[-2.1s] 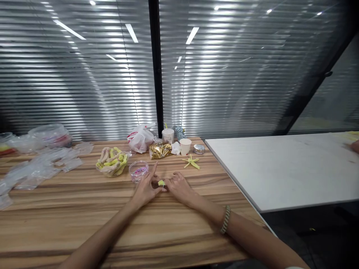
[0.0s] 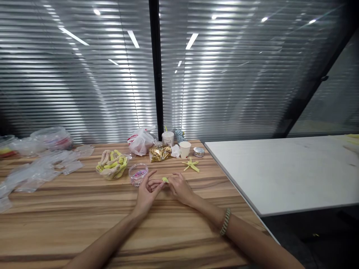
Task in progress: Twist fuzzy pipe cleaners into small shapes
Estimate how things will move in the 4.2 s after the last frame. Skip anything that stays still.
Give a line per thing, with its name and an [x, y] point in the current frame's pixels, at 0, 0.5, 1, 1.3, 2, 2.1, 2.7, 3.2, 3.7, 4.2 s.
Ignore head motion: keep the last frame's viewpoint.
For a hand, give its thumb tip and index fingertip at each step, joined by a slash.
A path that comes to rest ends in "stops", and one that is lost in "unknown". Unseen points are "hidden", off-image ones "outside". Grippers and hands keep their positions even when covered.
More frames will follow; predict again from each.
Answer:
yellow pipe cleaner bundle: [165, 180] [164, 183] [160, 182] [159, 182] [145, 171] [143, 171] [131, 160] [115, 159] [113, 158] hidden
left hand: [164, 184]/[156, 171] [160, 184]/[157, 172] [156, 180]/[156, 175] [162, 187]/[163, 185] [145, 171]/[144, 173] [145, 171]/[143, 173] [131, 163]/[130, 159] [115, 165]/[117, 160] [120, 163]/[118, 160] [131, 168]/[133, 162]
right hand: [169, 183]/[167, 185] [168, 186]/[166, 187] [164, 189]/[161, 185] [164, 190]/[164, 188] [162, 192]/[165, 194] [162, 193]/[165, 194] [162, 193]/[165, 194] [162, 193]/[164, 194] [162, 192]/[164, 191] [218, 157]/[218, 155]

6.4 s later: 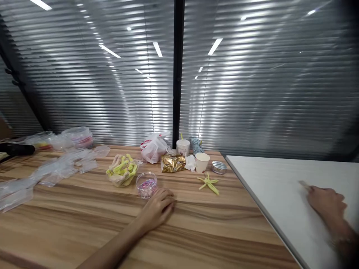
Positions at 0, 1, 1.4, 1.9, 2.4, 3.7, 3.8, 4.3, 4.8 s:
beige pipe cleaner piece: [305, 185] [170, 212] [174, 210] [172, 203] [165, 201] [166, 207] [163, 206] [161, 211] [168, 214]
beige pipe cleaner piece: hidden [173, 222] [176, 216] [182, 209] [185, 207] [169, 210] [166, 209] [163, 214] [169, 218]
left hand: [172, 204]/[177, 203] [171, 210]/[174, 193] [171, 204]/[174, 204] [170, 201]/[167, 202] [171, 203]/[165, 196] [174, 209]/[172, 215] [175, 209]/[173, 214] [175, 213]/[177, 219] [181, 215]/[179, 227]
right hand: [310, 191]/[310, 190] [177, 207]/[172, 206] [181, 205]/[180, 200] [191, 205]/[188, 204] [187, 204]/[183, 198] [173, 224]/[170, 195] [173, 221]/[169, 195] [175, 221]/[167, 199] [172, 213]/[167, 207]

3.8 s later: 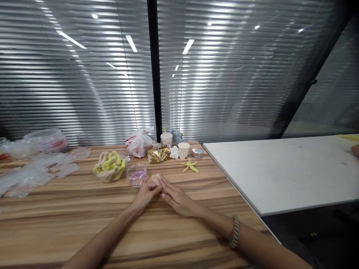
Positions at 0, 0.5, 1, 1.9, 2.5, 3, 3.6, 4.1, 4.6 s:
beige pipe cleaner piece: [155, 180] [156, 182] [161, 185] [166, 184] [165, 184] [165, 185] [171, 181] [173, 181] [175, 183]
beige pipe cleaner piece: [159, 179] [157, 182] [163, 185] [167, 185] [167, 186] [167, 187] [172, 181] [174, 182] [176, 184]
small pink rubber band: hidden hidden hidden hidden hidden hidden hidden [159, 180] [167, 184]
left hand: [165, 188]/[163, 194] [165, 191]/[167, 196] [170, 193]/[170, 203] [147, 175]/[142, 187] [138, 172]/[140, 171] [135, 172]/[138, 169] [136, 171]/[139, 169] [158, 182]/[159, 176] [165, 189]/[167, 181]
right hand: [164, 197]/[159, 178] [166, 196]/[157, 182] [162, 191]/[158, 189] [166, 188]/[165, 186] [166, 190]/[165, 187] [166, 190]/[163, 185] [170, 184]/[172, 188] [167, 188]/[172, 187] [167, 187]/[167, 187]

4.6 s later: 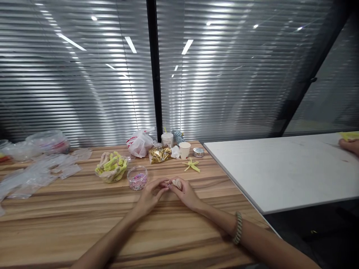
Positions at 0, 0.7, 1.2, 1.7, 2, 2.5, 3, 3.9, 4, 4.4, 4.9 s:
beige pipe cleaner piece: [177, 182] [177, 181] [169, 185] [167, 186] [166, 187] [165, 188] [165, 188] [165, 186] [167, 183] [171, 179] [167, 192]
beige pipe cleaner piece: [178, 183] [177, 182] [169, 188] [167, 188] [167, 188] [166, 189] [166, 189] [166, 187] [168, 184] [172, 180] [168, 193]
small pink rubber band: [169, 183] [172, 190] [165, 191] [161, 188] [161, 187] [160, 188] [165, 189] [167, 191] [170, 187] [171, 187] hidden
left hand: [167, 188]/[169, 180] [174, 195]/[174, 197] [172, 195]/[173, 187] [167, 188]/[169, 185] [167, 188]/[167, 184] [166, 188]/[166, 184] [170, 189]/[171, 186] [172, 193]/[167, 199] [171, 188]/[168, 197] [171, 192]/[171, 195] [167, 188]/[167, 190]
right hand: [170, 186]/[169, 186] [178, 184]/[174, 179] [170, 192]/[167, 177] [172, 192]/[165, 184] [173, 191]/[164, 184] [172, 191]/[164, 186] [173, 191]/[166, 186] [173, 191]/[167, 185] [175, 188]/[168, 182] [175, 183]/[170, 181] [174, 191]/[169, 189]

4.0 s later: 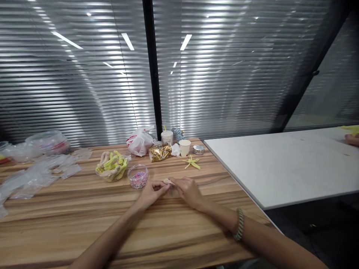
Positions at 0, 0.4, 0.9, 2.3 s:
beige pipe cleaner piece: [167, 181] [171, 178] [167, 190] [168, 183]
beige pipe cleaner piece: [168, 182] [172, 178] [168, 191] [169, 184]
left hand: [171, 186]/[169, 195] [171, 190]/[172, 193] [167, 186]/[168, 188] [166, 182]/[165, 182]
right hand: [175, 185]/[169, 180] [175, 181]/[170, 179] [174, 188]/[170, 187] [173, 188]/[169, 182]

